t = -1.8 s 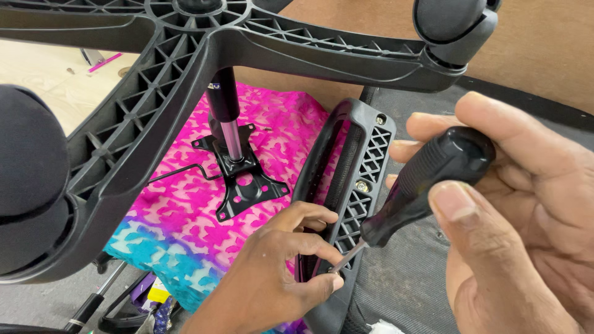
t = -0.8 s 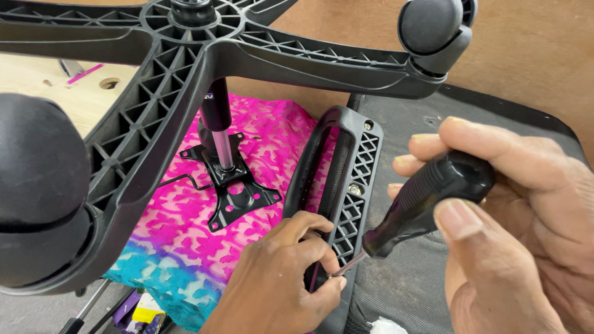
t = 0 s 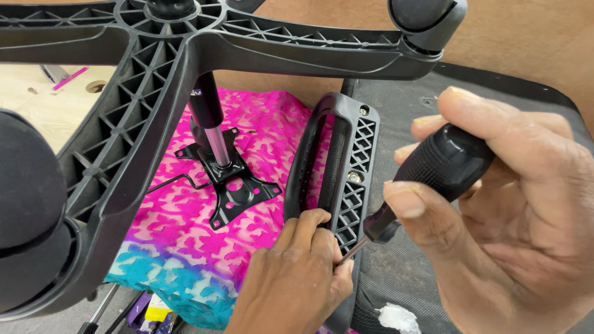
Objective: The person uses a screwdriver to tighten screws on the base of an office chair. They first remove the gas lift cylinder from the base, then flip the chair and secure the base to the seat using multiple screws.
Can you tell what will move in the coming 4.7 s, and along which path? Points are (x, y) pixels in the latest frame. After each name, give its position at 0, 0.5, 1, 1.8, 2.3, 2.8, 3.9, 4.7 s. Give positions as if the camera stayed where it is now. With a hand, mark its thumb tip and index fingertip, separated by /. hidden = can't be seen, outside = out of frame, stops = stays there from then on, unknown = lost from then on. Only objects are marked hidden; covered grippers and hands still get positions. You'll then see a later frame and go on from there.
black-handled screwdriver: (420, 184) (418, 182) (418, 183) (417, 180) (414, 186) (448, 195) (429, 202) (438, 179)
brass bolt: hidden (346, 257) hidden hidden (347, 269) (354, 284) (346, 289) (345, 277)
left hand: (345, 268)/(326, 249) (344, 279)/(328, 270) (343, 280)/(325, 276) (341, 277)/(328, 273) (364, 289)/(323, 217) outside/(320, 204) (383, 275)/(314, 204) (339, 256)/(316, 210)
right hand: (397, 190)/(456, 122) (430, 184)/(475, 110) (443, 172)/(467, 114) (423, 171)/(492, 92) (428, 187)/(473, 121) (465, 187)/(511, 124) (459, 218)/(474, 135) (411, 190)/(488, 94)

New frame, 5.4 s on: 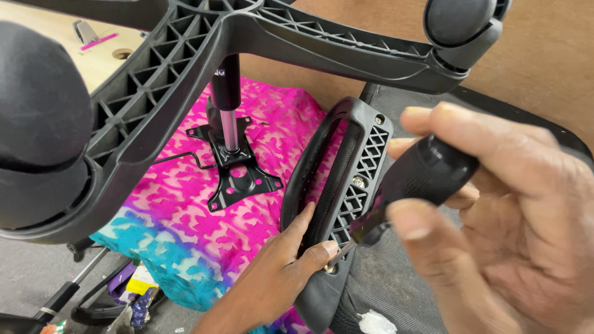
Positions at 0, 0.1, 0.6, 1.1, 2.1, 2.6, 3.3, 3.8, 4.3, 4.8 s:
black-handled screwdriver: (407, 190) (406, 195) (415, 191) (427, 201) (414, 194) (406, 198) (430, 189) (414, 197) (418, 195) (408, 189)
brass bolt: (330, 267) (330, 270) (335, 265) (339, 266) (336, 267) (335, 267) (347, 270) (339, 274) (345, 278) (339, 276)
left hand: (329, 246)/(312, 203) (331, 246)/(310, 204) (331, 245)/(310, 206) (332, 244)/(310, 202) (327, 245)/(312, 207) (331, 246)/(319, 206) (327, 238)/(318, 204) (326, 235)/(320, 209) (329, 236)/(322, 214) (327, 236)/(317, 211)
right hand: (404, 204)/(457, 118) (381, 205)/(449, 122) (407, 202)/(452, 132) (431, 183)/(450, 120) (425, 192)/(481, 116) (409, 202)/(454, 143) (467, 192)/(507, 130) (418, 203)/(462, 146) (423, 197)/(463, 123) (425, 173)/(459, 115)

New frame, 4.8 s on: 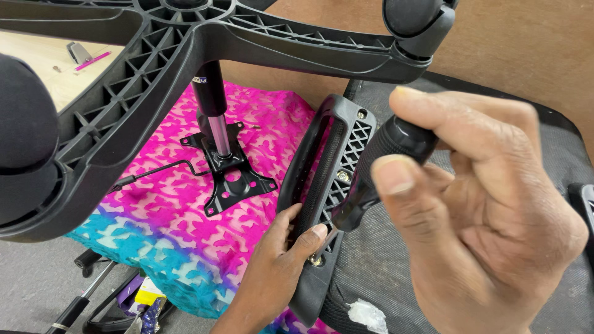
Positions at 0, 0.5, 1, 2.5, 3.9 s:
black-handled screwdriver: (376, 172) (380, 178) (398, 183) (379, 187) (388, 196)
brass bolt: (316, 259) (312, 261) (310, 260) (296, 244) (302, 252)
left hand: (319, 228)/(309, 206) (321, 228)/(311, 205) (306, 218)/(316, 213) (338, 205)/(332, 212) (342, 205)/(337, 215)
right hand: (389, 155)/(417, 98) (388, 162)/(427, 116) (415, 165)/(455, 122) (390, 181)/(428, 128) (389, 182)/(446, 136)

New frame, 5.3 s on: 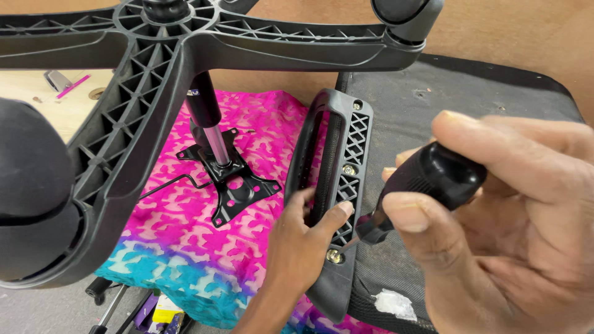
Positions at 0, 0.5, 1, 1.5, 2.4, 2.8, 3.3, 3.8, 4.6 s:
black-handled screwdriver: (408, 188) (410, 177) (420, 181) (431, 174) (437, 175) (495, 174) (506, 168) (461, 167) (440, 173)
brass bolt: (334, 256) (330, 254) (334, 248) (333, 249) (332, 250) (335, 248) (340, 244) (334, 250) (344, 251)
left hand: (346, 207)/(317, 191) (335, 270)/(332, 242) (345, 262)/(328, 249) (355, 256)/(329, 240) (358, 248)/(327, 239) (357, 253)/(327, 238) (342, 270)/(341, 251) (351, 258)/(321, 254) (342, 264)/(348, 249)
right hand: (407, 191)/(457, 131) (409, 161)/(463, 99) (426, 180)/(481, 130) (452, 167)/(500, 103) (417, 174)/(501, 97) (497, 164)/(500, 130) (490, 165)/(522, 137) (440, 162)/(510, 113) (415, 168)/(487, 114)

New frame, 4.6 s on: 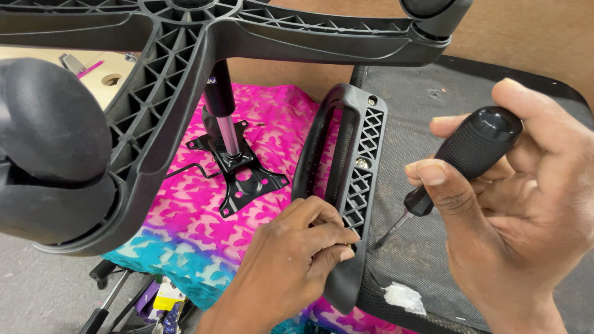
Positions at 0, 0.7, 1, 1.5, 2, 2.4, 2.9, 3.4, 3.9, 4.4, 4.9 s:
black-handled screwdriver: (455, 165) (456, 160) (456, 159) (466, 170) (492, 188) (516, 163) (466, 119) (449, 106) (431, 90) (425, 82) (431, 82)
brass bolt: (351, 243) (353, 246) (351, 241) (376, 210) (397, 182) (381, 188) stops
brass bolt: (362, 164) (362, 164) (362, 164) (362, 164) (362, 164) (362, 164) (362, 164) (362, 164) (360, 158) (370, 162) (378, 161)
left hand: (349, 255)/(355, 241) (358, 257)/(353, 246) (377, 257)/(345, 241) (387, 202)/(376, 193) (398, 155)/(393, 142) (358, 187)/(346, 158) (353, 179)/(339, 178) (354, 172)/(337, 186) (361, 180)/(346, 189) (379, 196)/(360, 202) (379, 195)/(361, 200)
right hand: (430, 160)/(505, 107) (432, 150)/(499, 101) (433, 149)/(501, 100) (448, 162)/(518, 103) (482, 175)/(561, 120) (505, 160)/(587, 119) (438, 119)/(527, 84) (417, 105)/(505, 56) (399, 81)/(469, 22) (405, 79)/(429, 20) (415, 56)/(443, 14)

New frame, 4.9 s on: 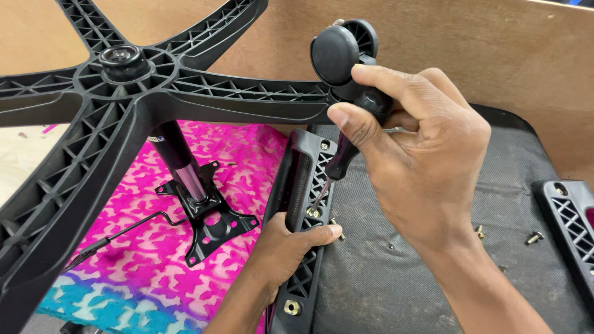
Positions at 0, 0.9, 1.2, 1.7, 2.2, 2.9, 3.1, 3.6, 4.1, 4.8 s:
black-handled screwdriver: (351, 137) (358, 136) (350, 137) (339, 141) (335, 147) (321, 143) (317, 144) (331, 140) (326, 147) (352, 147)
left hand: (337, 234)/(325, 236) (333, 223)/(310, 228) (329, 224)/(309, 227) (331, 224)/(315, 233) (332, 225)/(313, 230) (332, 223)/(317, 233) (330, 223)/(317, 234) (332, 228)/(315, 242) (330, 228)/(314, 241) (322, 216)/(314, 238)
right hand: (330, 115)/(354, 73) (322, 138)/(359, 73) (323, 101)/(358, 113) (313, 121)/(333, 113) (310, 103)/(339, 99) (310, 123)/(325, 99) (313, 132)/(313, 110) (324, 113)/(335, 104) (323, 125)/(329, 119) (328, 114)/(364, 126)

